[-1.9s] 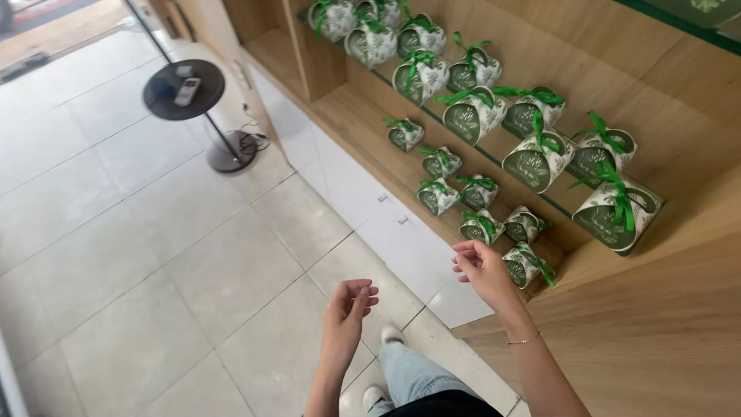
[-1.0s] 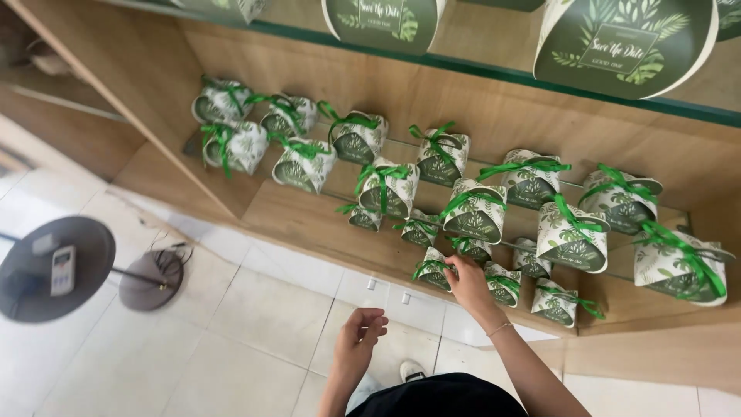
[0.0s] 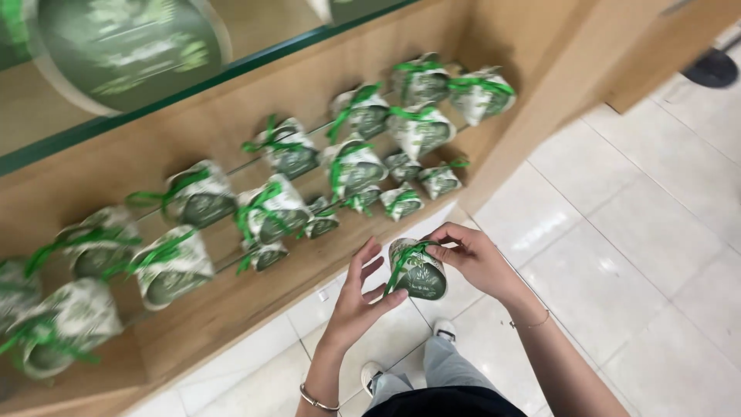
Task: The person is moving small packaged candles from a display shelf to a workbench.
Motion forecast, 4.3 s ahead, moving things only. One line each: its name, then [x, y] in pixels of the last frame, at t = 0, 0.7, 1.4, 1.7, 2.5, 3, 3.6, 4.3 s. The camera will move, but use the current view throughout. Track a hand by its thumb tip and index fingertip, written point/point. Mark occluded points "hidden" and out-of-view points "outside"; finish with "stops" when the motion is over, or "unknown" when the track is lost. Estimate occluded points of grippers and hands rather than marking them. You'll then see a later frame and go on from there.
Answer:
small green and white candle gift box with ribbon: [417, 270] [614, 262] outside outside outside outside outside outside
left hand: [405, 295]/[374, 241] [592, 266]/[572, 245] outside outside outside outside outside outside
right hand: [431, 250]/[427, 247] [668, 285]/[670, 240] outside outside outside outside outside outside

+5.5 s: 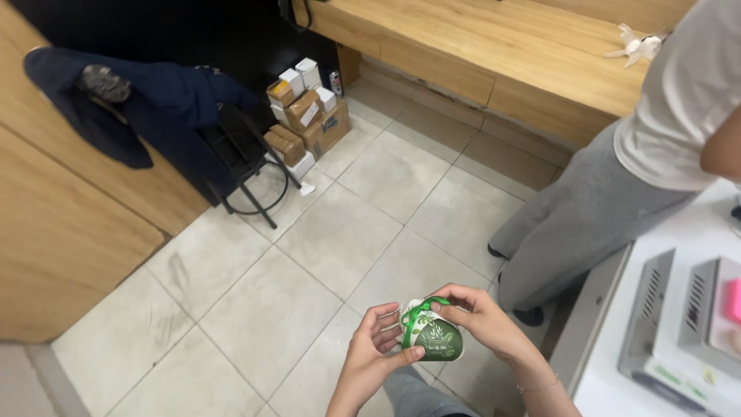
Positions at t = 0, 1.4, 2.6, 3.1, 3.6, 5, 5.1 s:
small green and white candle gift box with ribbon: [432, 331] [452, 13] outside outside outside hidden hidden
left hand: [423, 350]/[396, 306] [434, 49]/[435, 55] [476, 48]/[473, 54] [460, 77]/[458, 79] [475, 52]/[473, 56] [323, 106]/[317, 109] [318, 122]/[311, 127]
right hand: [436, 308]/[428, 309] [461, 21]/[461, 20] outside outside [502, 16]/[499, 13] [333, 67]/[326, 75] [318, 83]/[311, 92]

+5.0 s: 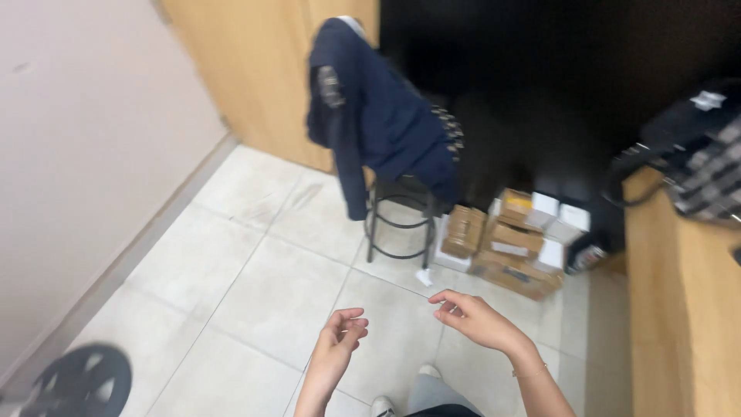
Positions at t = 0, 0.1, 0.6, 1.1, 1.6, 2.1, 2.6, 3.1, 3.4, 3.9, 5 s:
left hand: [358, 325]/[362, 312] [323, 331]/[325, 318] [166, 340]/[167, 338] outside outside outside unknown
right hand: [437, 315]/[430, 304] [395, 302]/[390, 293] [196, 273]/[193, 273] outside outside outside unknown

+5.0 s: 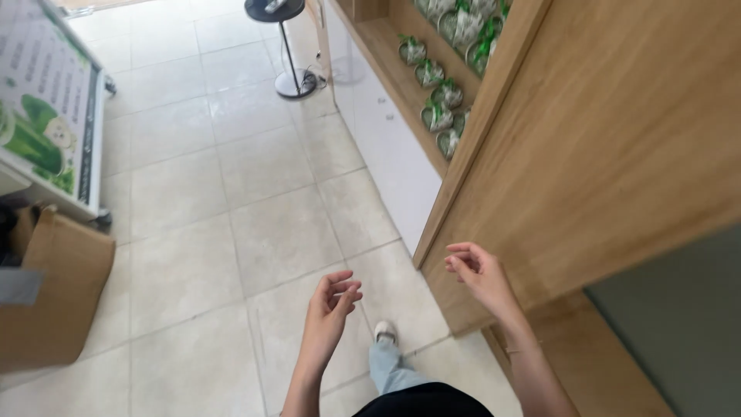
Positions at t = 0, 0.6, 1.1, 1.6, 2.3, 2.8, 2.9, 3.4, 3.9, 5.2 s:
small green and white candle gift box with ribbon: [437, 116] [437, 116] [437, 116] [431, 105] [423, 92] [419, 182] [409, 223] outside outside hidden
left hand: [351, 288]/[351, 275] [367, 141]/[370, 138] [391, 89]/[397, 89] [389, 80]/[395, 82] [411, 79]/[434, 87] [408, 160]/[448, 170] [414, 191]/[451, 200] outside outside unknown
right hand: [454, 258]/[449, 250] [432, 137]/[431, 130] [440, 112]/[446, 109] [438, 102]/[442, 103] [445, 82]/[448, 85] [404, 181]/[443, 195] [390, 224]/[431, 245] outside outside unknown

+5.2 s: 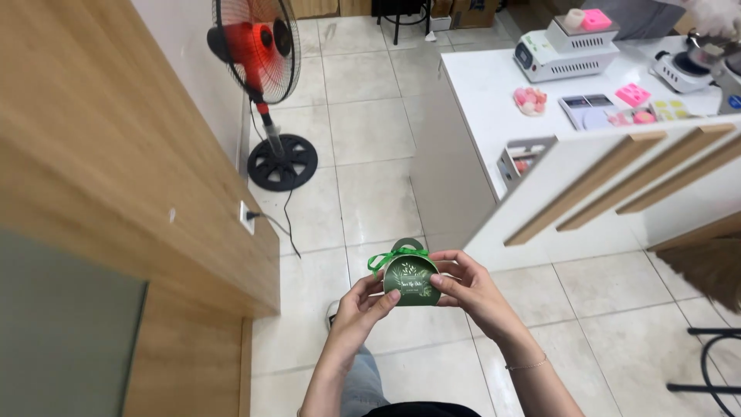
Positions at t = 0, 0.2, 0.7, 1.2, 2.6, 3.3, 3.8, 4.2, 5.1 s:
small green and white candle gift box with ribbon: [410, 276] [385, 197] [365, 83] [380, 2] outside outside outside outside outside
left hand: [397, 292]/[385, 275] [362, 198]/[363, 194] [344, 69]/[341, 73] outside outside outside outside outside outside
right hand: [434, 275]/[427, 259] [401, 190]/[402, 179] [375, 67]/[379, 72] outside outside outside outside outside outside

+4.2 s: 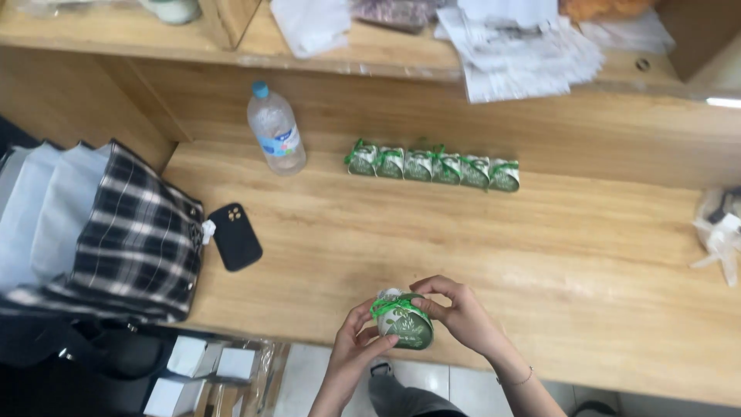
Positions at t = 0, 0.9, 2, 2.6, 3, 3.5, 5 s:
small green and white candle gift box with ribbon: [404, 321] [358, 184] [359, 184] [359, 184] hidden hidden hidden
left hand: [395, 339]/[378, 300] [288, 359]/[294, 353] [310, 335]/[309, 325] outside outside outside unknown
right hand: [416, 303]/[413, 297] [361, 175]/[362, 173] [338, 276]/[332, 272] outside outside outside unknown

